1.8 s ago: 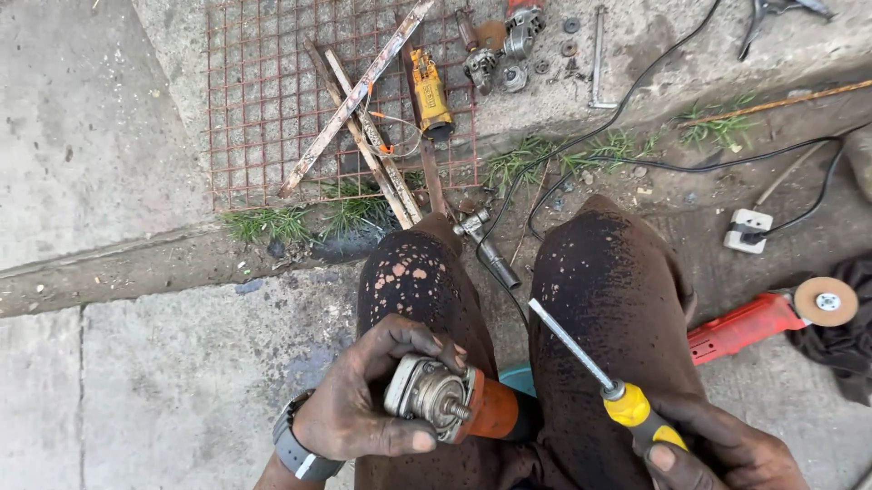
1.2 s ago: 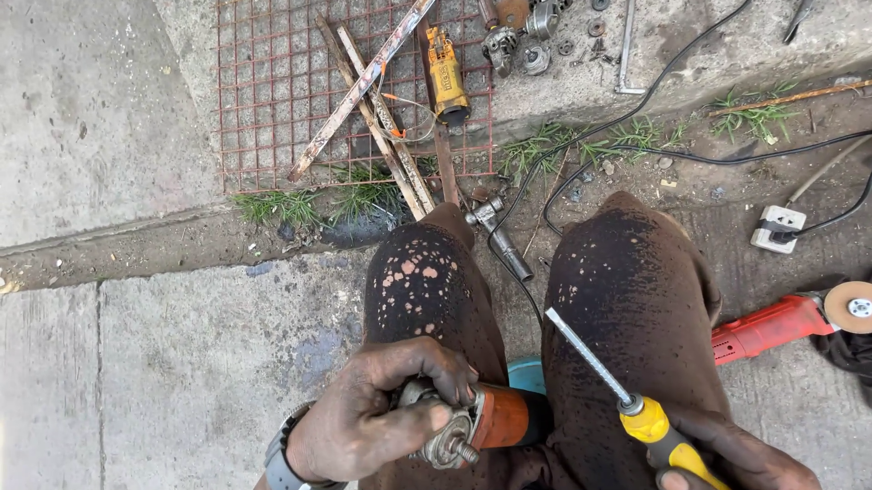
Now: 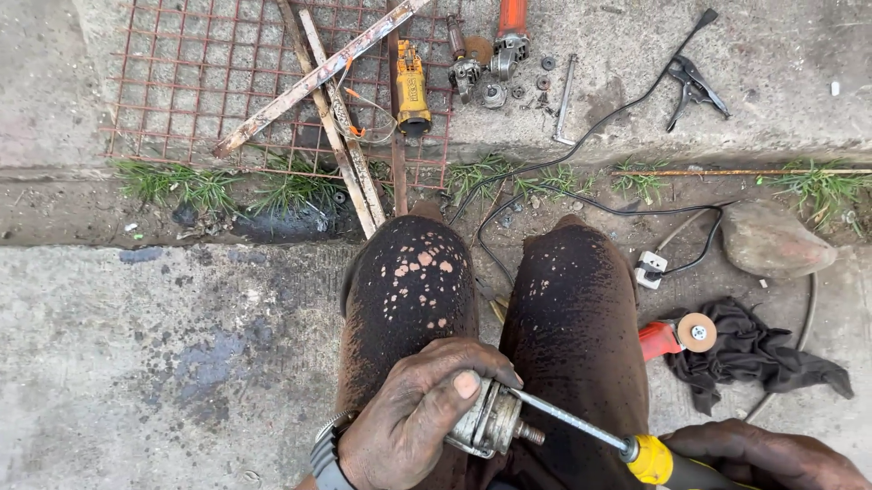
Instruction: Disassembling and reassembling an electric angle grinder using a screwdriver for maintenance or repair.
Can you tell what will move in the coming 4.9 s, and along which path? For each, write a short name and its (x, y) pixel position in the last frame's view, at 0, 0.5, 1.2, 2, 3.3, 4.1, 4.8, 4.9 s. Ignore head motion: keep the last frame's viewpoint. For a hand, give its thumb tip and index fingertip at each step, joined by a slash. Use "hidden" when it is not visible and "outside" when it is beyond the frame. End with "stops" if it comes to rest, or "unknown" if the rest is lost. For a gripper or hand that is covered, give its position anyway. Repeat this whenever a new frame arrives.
yellow and black screwdriver: (636, 453) (646, 443) (657, 440) (650, 421) (653, 422) (644, 428) (661, 421) (660, 420)
left hand: (470, 374)/(512, 388) (482, 363)/(521, 391) (486, 357)/(518, 389) (491, 351)/(511, 386) (484, 358)/(488, 383) (493, 365)/(493, 393) (488, 351)/(511, 383) (490, 350)/(514, 384)
right hand: (717, 482)/(671, 448) outside/(688, 442) outside/(713, 466) (703, 479)/(702, 445) (738, 476)/(674, 409) outside/(670, 447) (727, 487)/(709, 434) (726, 473)/(699, 437)

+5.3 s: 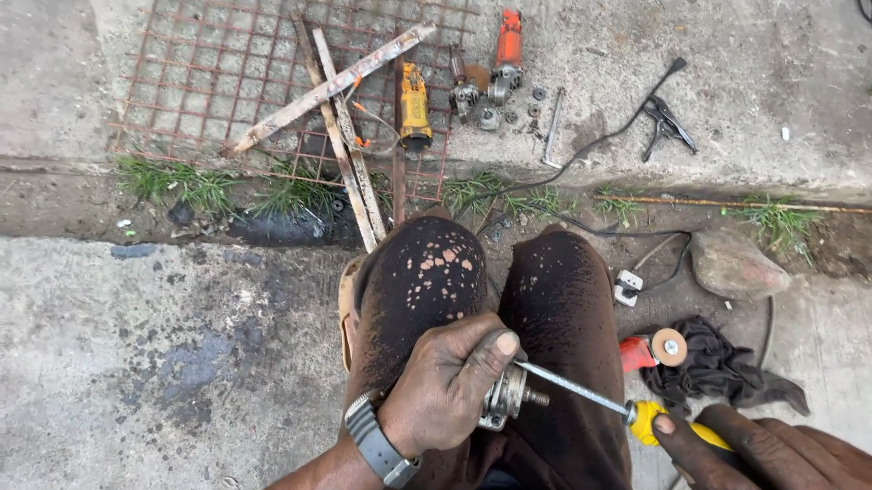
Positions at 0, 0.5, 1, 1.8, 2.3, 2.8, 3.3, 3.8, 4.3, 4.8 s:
yellow and black screwdriver: (638, 416) (637, 424) (645, 424) (653, 423) (658, 424) (658, 425) (640, 429) (639, 432) (643, 420) (634, 418)
left hand: (508, 338)/(505, 374) (502, 345)/(493, 385) (509, 340)/(521, 370) (516, 341)/(530, 365) (517, 343)/(528, 367) (519, 343)/(535, 369) (510, 332)/(520, 372) (510, 333)/(521, 369) (512, 335)/(521, 368) (519, 335)/(505, 378)
right hand: (695, 474)/(667, 437) (700, 455)/(665, 421) (704, 467)/(681, 423) (722, 489)/(709, 438) (733, 487)/(712, 438) (728, 484)/(711, 440) (699, 478)/(671, 432) (698, 464)/(675, 427) (708, 454)/(683, 410) (685, 476)/(669, 434)

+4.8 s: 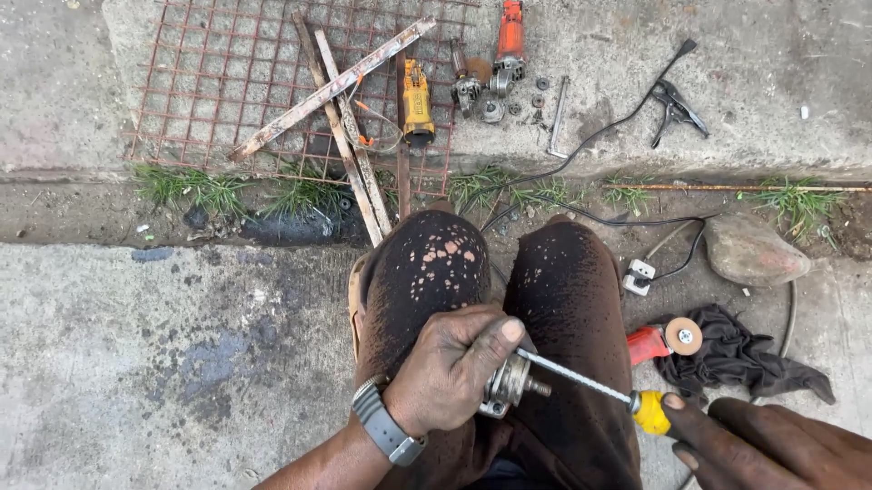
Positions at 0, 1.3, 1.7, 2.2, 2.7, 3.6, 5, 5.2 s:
orange and black angle grinder: (505, 384) (512, 389) (509, 391) (508, 387) (493, 366) (504, 370) stops
yellow and black screwdriver: (643, 407) (650, 404) (646, 412) (644, 418) (684, 411) (620, 421) (632, 416) (628, 420)
left hand: (514, 329)/(505, 372) (512, 326)/(524, 362) (513, 331)/(521, 368) (517, 335)/(521, 368) (495, 279)/(514, 316) (505, 272)/(517, 307) (514, 274)/(522, 311) (513, 276)/(522, 313)
right hand: (698, 464)/(679, 422) (700, 449)/(688, 399) (690, 457)/(683, 406) (686, 470)/(668, 426) (723, 458)/(705, 398) (658, 474)/(653, 434) (685, 462)/(667, 419) (682, 469)/(666, 417)

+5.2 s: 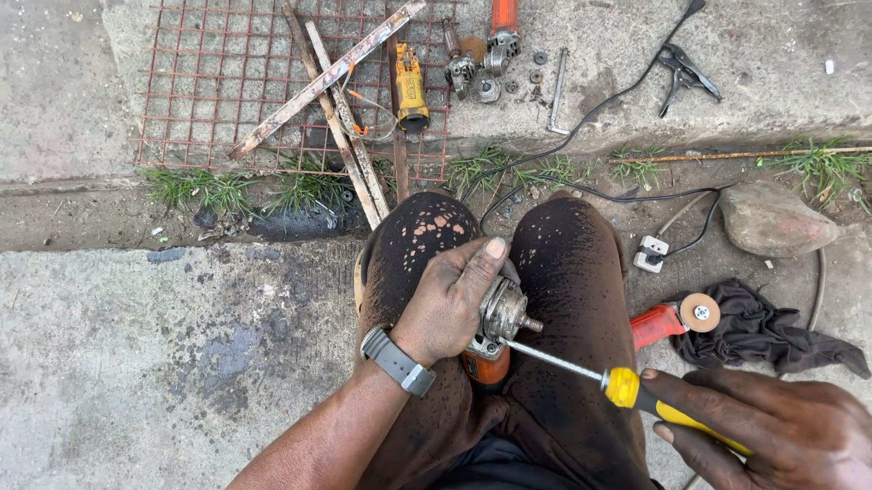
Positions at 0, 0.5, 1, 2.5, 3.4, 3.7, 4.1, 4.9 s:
orange and black angle grinder: (489, 343) (486, 342) (488, 340) hidden (456, 190) (470, 173) (459, 164) (454, 186)
yellow and black screwdriver: (619, 385) (615, 393) (621, 390) (541, 63) (560, 62) stops
right hand: (678, 432)/(659, 381) (671, 448)/(645, 406) (680, 445)/(646, 401) (540, 119)/(561, 101) (535, 149)/(529, 132) (548, 125)/(543, 139) (557, 136)/(552, 165) (534, 143)/(540, 139)

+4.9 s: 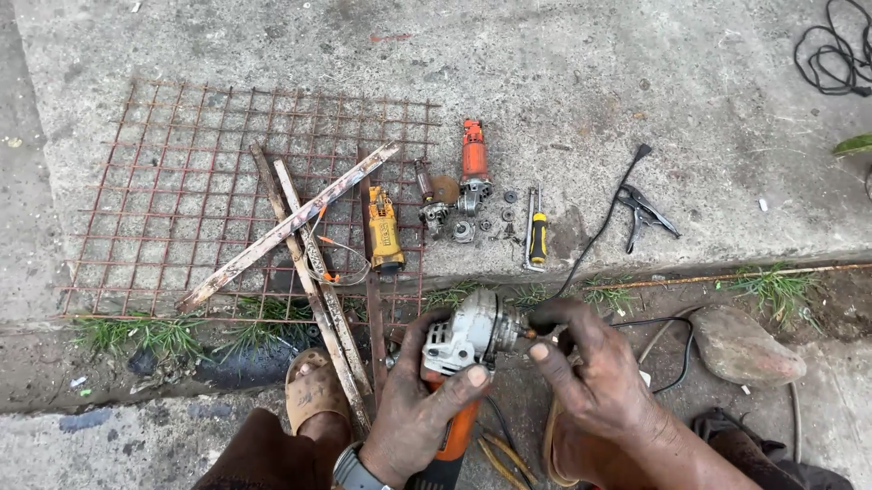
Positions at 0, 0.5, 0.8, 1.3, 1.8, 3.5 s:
orange and black angle grinder: (456, 388) (468, 374) (461, 396) (454, 403) (447, 410) (321, 315)
left hand: (479, 374)/(451, 313) (498, 391)/(458, 318) (472, 375)/(451, 325) (472, 377)/(448, 329) (459, 375)/(404, 302) (300, 309)/(297, 267)
right hand: (537, 345)/(538, 332) (549, 325)/(561, 374) (527, 354)/(530, 338) (524, 356)/(526, 343) (505, 350)/(511, 332) (603, 277)/(599, 261)

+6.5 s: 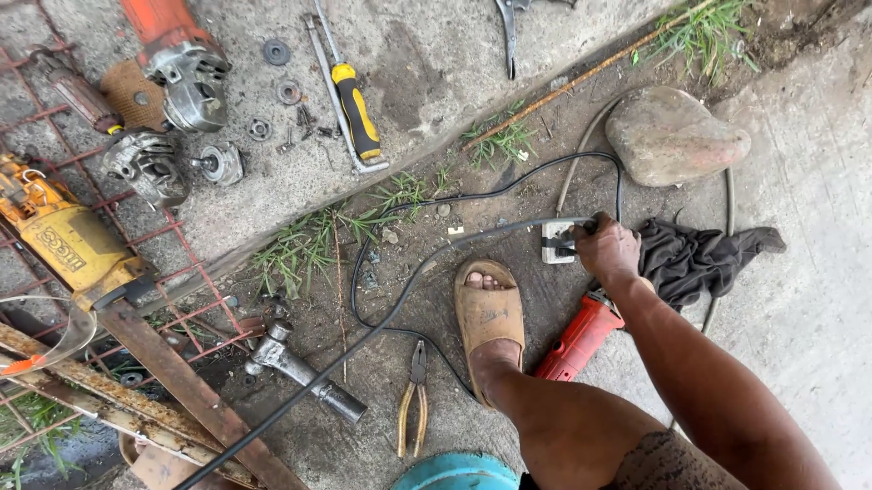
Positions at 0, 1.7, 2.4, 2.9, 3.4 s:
black power plug with cord: (583, 231) (571, 231) (562, 233) (541, 212) hidden
right hand: (577, 225)/(586, 233) (568, 227)/(578, 237) (553, 226)/(571, 235) (552, 214)/(562, 178) outside

